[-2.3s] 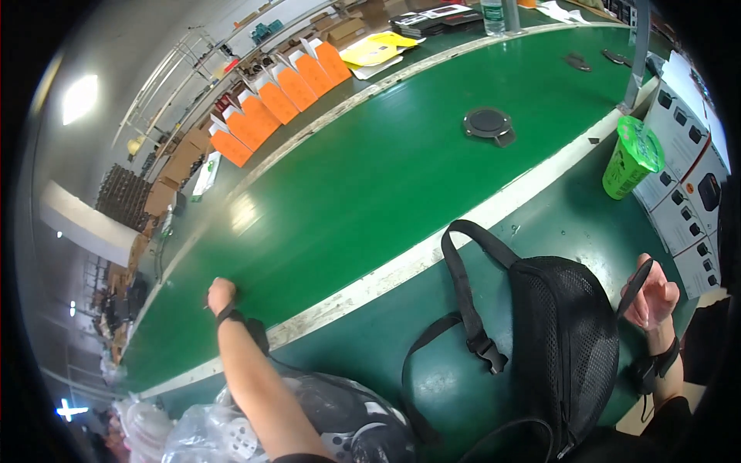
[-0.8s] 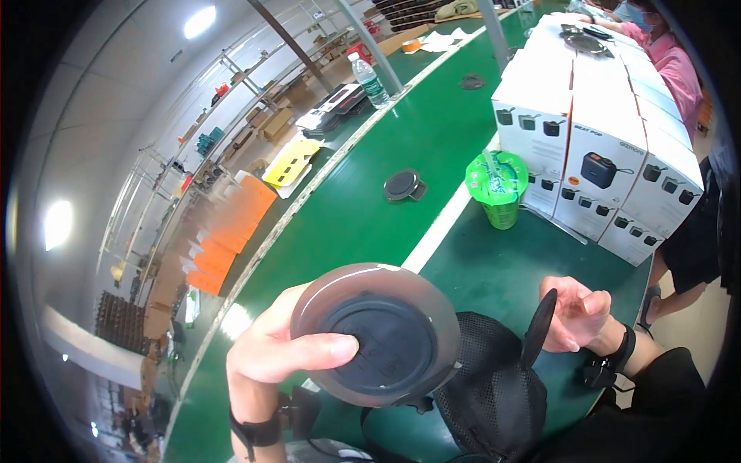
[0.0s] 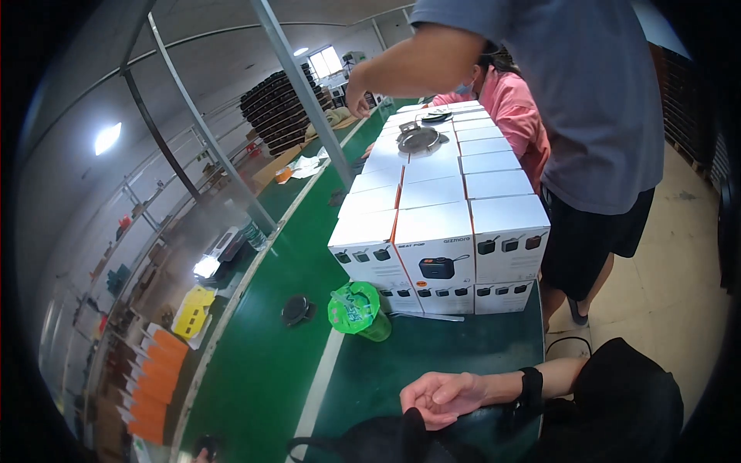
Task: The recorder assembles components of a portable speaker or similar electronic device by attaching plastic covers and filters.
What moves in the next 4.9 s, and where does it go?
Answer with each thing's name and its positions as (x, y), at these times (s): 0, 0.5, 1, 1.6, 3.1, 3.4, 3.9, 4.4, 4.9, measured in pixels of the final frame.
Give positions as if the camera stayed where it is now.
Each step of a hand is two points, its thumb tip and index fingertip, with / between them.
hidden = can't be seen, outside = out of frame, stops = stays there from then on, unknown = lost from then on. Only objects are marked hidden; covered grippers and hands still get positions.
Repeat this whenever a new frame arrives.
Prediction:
smoky translucent round cover with black center: (207, 446) (199, 444) (228, 440) (234, 423) (249, 441) (236, 431) (220, 442) hidden hidden
black plastic disc with round recesses: (413, 431) (417, 434) (413, 434) (432, 423) (436, 423) (438, 426) (417, 435) (397, 424) (324, 319)
left hand: (209, 454)/(200, 452) (206, 453)/(191, 441) (247, 449)/(217, 436) (247, 425)/(220, 416) outside/(275, 378) (198, 458)/(241, 381) (240, 436)/(208, 440) (218, 431)/(180, 433) outside/(110, 426)
right hand: (441, 398)/(411, 419) (437, 398)/(412, 420) (439, 394)/(417, 417) (448, 389)/(427, 412) (455, 386)/(429, 411) (454, 388)/(429, 416) (435, 403)/(406, 427) (430, 394)/(399, 411) (485, 435)/(338, 328)

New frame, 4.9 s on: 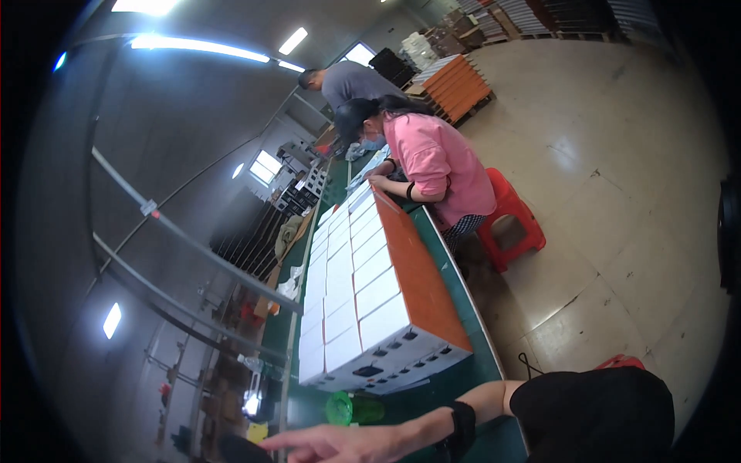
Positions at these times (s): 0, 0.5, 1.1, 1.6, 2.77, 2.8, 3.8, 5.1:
black plastic disc with round recesses: (244, 450) hidden hidden hidden outside outside outside hidden
left hand: outside (347, 440)/(290, 430) (356, 441)/(309, 433) outside/(331, 461) outside outside outside outside
right hand: outside/(263, 448) (335, 450)/(324, 457) (326, 438)/(299, 428) outside/(277, 415) outside outside outside (329, 458)/outside

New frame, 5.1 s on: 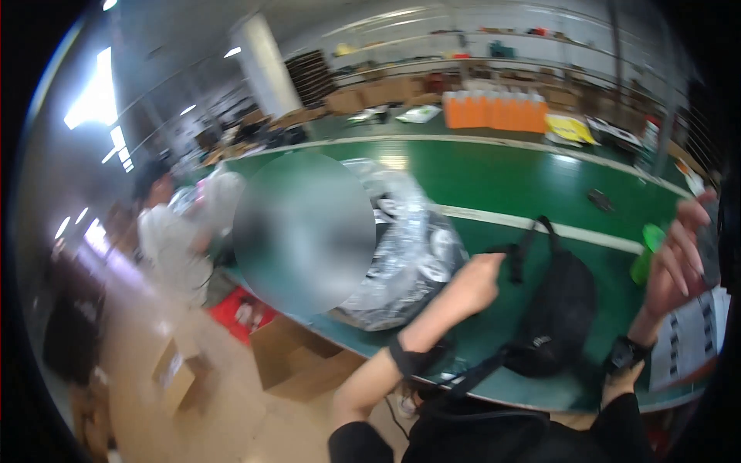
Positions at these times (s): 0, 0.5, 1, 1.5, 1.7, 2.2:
left hand: (489, 278)/(499, 252) (440, 284)/(460, 264) (417, 233)/(424, 209) (417, 284)/(425, 262) (445, 287)/(446, 263) (493, 344)/(522, 293)
right hand: (720, 271)/(705, 187) (699, 371)/(693, 313) unknown

